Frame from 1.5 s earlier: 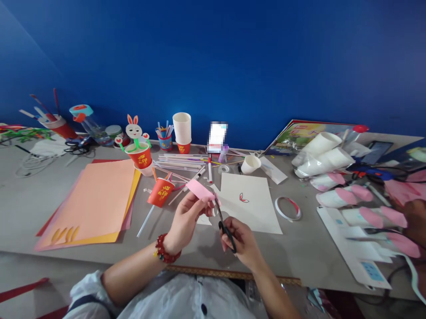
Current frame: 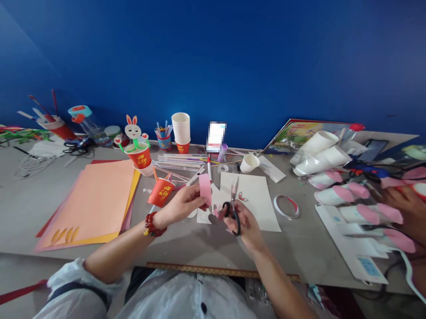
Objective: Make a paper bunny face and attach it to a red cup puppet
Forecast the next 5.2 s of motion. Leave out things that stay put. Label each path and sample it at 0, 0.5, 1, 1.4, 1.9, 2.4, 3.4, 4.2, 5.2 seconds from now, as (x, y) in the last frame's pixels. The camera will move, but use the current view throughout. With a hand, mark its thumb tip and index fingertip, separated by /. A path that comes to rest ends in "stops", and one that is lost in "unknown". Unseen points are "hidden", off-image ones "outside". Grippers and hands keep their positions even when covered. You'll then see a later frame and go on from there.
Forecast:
black-handled scissors: (233, 206) (230, 189) (217, 228) (215, 225) (216, 224) (217, 223) (220, 223) stops
left hand: (210, 199)/(210, 203) (209, 203)/(206, 206) (202, 195)/(199, 198) (205, 199)/(201, 202) (206, 200)/(203, 204) (206, 200)/(203, 204) (205, 200)/(203, 201) (205, 196)/(204, 200) (207, 196)/(206, 200)
right hand: (223, 215)/(225, 211) (213, 193)/(221, 190) (218, 238)/(220, 239) (213, 231)/(217, 233) (212, 231)/(218, 232) (214, 231)/(219, 233) (214, 233)/(225, 233) stops

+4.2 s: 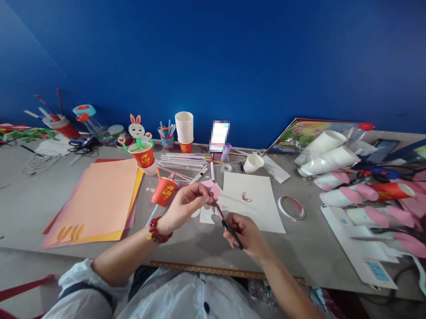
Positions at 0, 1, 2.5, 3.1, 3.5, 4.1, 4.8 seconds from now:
black-handled scissors: (226, 223) (226, 223) (231, 195) (223, 217) (223, 221) (223, 222) (232, 210)
pink paper strip: (212, 188) (213, 185) (227, 203) stops
left hand: (210, 196)/(208, 200) (212, 197)/(210, 201) (217, 202)/(213, 205) (211, 197)/(209, 200) (212, 199)/(209, 201) stops
right hand: (219, 231)/(233, 231) (221, 234)/(231, 233) (213, 205)/(223, 199) (219, 223)/(224, 223) (222, 232)/(224, 229) (222, 232)/(227, 231) (220, 220)/(228, 217)

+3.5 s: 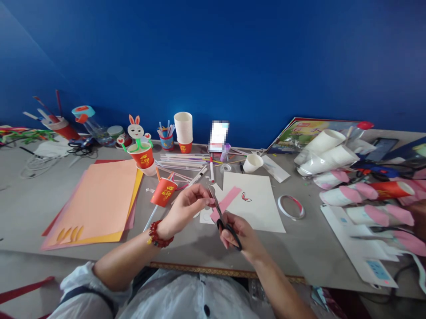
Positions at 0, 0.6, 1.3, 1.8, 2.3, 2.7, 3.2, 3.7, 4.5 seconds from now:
black-handled scissors: (223, 222) (223, 222) (232, 210) (234, 198) (233, 198) (231, 198) (219, 224) (219, 223) (224, 221)
left hand: (212, 199)/(208, 201) (212, 199)/(209, 201) (212, 200)/(210, 203) (213, 205)/(212, 208) (214, 208)/(212, 212) (214, 207)/(211, 210) (213, 199)/(208, 202) stops
right hand: (222, 232)/(224, 229) (222, 232)/(227, 231) (219, 220)/(227, 217) (217, 206)/(223, 201) (215, 206)/(222, 201) (215, 210)/(222, 206) (215, 232)/(218, 231) (214, 231)/(219, 231) (218, 227)/(226, 230)

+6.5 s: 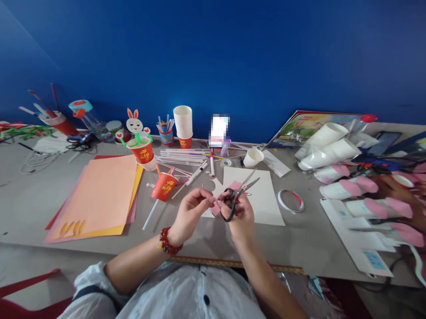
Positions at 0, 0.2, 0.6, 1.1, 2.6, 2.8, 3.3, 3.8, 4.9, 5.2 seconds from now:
black-handled scissors: (235, 196) (234, 194) (231, 195) (222, 218) (222, 218) (222, 218) (223, 219) (233, 207) (238, 198) (225, 209)
right hand: (216, 201)/(224, 197) (216, 201)/(224, 197) (216, 202)/(222, 197) (219, 228)/(224, 227) (216, 226)/(225, 227) (215, 226)/(224, 227) (215, 226)/(225, 227) (218, 216)/(224, 212) (219, 201)/(225, 198) (214, 214)/(221, 215)

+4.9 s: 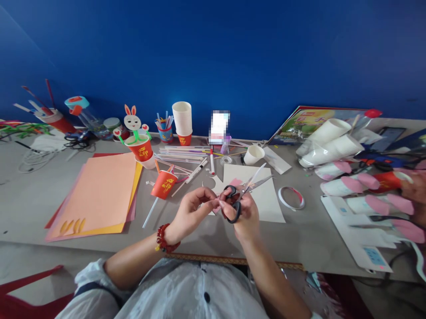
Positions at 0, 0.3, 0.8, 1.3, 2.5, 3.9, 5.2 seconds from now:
black-handled scissors: (238, 196) (226, 207) (219, 216) (219, 217) (220, 216) (223, 215) (243, 195)
small pink paper cutout: (219, 201) (215, 191) (215, 191) (215, 192) (215, 194) (215, 195) (206, 198)
left hand: (218, 200)/(216, 206) (213, 191)/(210, 196) (214, 191)/(210, 196) (214, 192)/(210, 196) (215, 193)/(211, 197) (217, 192)/(213, 198) (206, 196)/(203, 200)
right hand: (219, 199)/(225, 195) (214, 212)/(221, 213) (212, 222)/(218, 224) (213, 224)/(219, 225) (214, 224)/(220, 225) (213, 222)/(224, 223) (227, 204)/(233, 203)

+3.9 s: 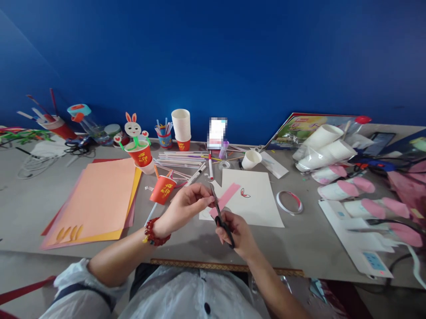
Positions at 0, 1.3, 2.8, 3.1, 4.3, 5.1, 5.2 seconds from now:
black-handled scissors: (221, 220) (241, 200) (252, 213) (246, 185) (251, 182) (249, 193) (249, 194)
small pink paper cutout: (213, 200) (204, 203) hidden hidden hidden hidden hidden
left hand: (214, 197)/(211, 203) (205, 201)/(201, 205) (214, 212)/(215, 214) (214, 212)/(215, 214) (222, 199)/(223, 202) (229, 201)/(228, 204) (227, 202)/(224, 200)
right hand: (212, 227)/(223, 229) (225, 209)/(231, 208) (244, 214)/(250, 218) (243, 191)/(247, 187) (246, 191)/(248, 182) (230, 202)/(243, 195) (231, 201)/(243, 195)

